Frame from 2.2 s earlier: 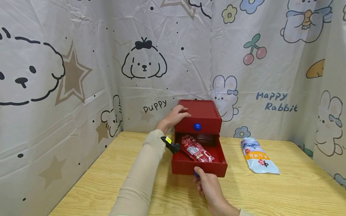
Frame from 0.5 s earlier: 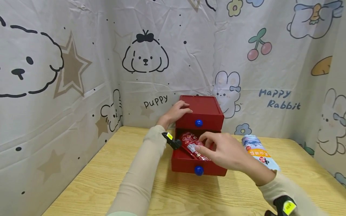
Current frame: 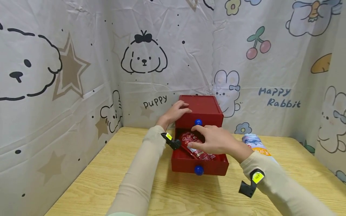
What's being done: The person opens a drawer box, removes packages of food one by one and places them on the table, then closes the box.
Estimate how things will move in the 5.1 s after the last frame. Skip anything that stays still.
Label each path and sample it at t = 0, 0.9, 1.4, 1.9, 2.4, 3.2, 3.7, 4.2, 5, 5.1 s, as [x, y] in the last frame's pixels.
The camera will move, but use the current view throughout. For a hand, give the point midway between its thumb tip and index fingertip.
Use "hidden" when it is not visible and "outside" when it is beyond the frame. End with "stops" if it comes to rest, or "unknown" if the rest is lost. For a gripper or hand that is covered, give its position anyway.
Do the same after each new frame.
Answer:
red spouted food pouch: [195, 148] [191, 143] [190, 144] [190, 145] [190, 145] [190, 144] [190, 144] [190, 142] stops
right hand: [190, 137] [185, 141] [184, 144] [184, 146] [185, 146] [185, 146] [185, 146] [185, 142] stops

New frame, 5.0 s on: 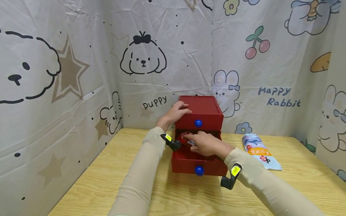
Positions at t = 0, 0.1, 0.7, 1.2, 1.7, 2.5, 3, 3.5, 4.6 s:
red spouted food pouch: [189, 142] [189, 142] [190, 141] [190, 141] [190, 140] [190, 140] [193, 140] [199, 140] [217, 137]
right hand: [187, 142] [187, 142] [187, 142] [187, 142] [187, 142] [187, 142] [191, 141] [197, 141] [213, 139]

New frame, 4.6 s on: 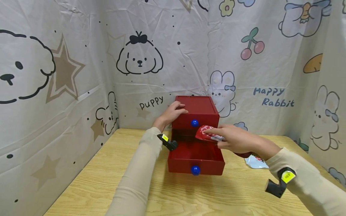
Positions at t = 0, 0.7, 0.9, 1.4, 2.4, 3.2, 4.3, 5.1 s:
red spouted food pouch: [213, 137] [226, 137] [231, 138] [240, 137] [258, 132] [271, 138] [279, 145] [280, 154]
right hand: [209, 139] [220, 138] [225, 139] [232, 138] [255, 136] [268, 141] [270, 149] [272, 140]

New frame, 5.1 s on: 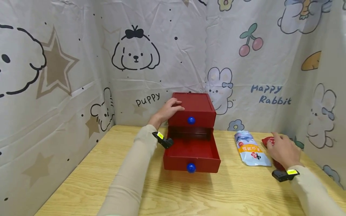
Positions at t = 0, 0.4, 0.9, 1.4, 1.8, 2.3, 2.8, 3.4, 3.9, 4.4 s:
right hand: [269, 138] [262, 135] [249, 129] [234, 127] [218, 129] [201, 134] [188, 141] [177, 168] [184, 178] [186, 167]

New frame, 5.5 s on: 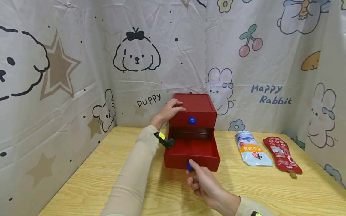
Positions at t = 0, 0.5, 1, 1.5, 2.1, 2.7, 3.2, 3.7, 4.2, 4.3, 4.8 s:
red drawer with blue knob: [192, 157] [192, 155] [192, 153] [193, 150] [192, 147] [193, 145] [193, 142] [193, 139] [193, 137] [193, 135] [192, 134]
right hand: [186, 164] [186, 162] [186, 159] [187, 157] [188, 153] [188, 151] [188, 149] [188, 145] [189, 141] [188, 140] [188, 136]

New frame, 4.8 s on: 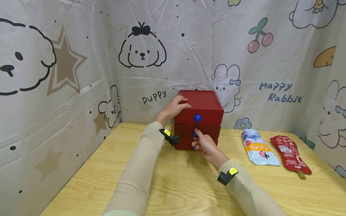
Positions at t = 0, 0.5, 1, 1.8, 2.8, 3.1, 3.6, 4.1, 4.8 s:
red drawer with blue knob: [191, 144] [191, 144] [191, 144] [195, 144] [196, 145] [196, 146] [195, 147] [196, 149] [196, 151]
right hand: [193, 134] [194, 133] [196, 135] [193, 144] [192, 147] [192, 148] [192, 149] [192, 151] [192, 154]

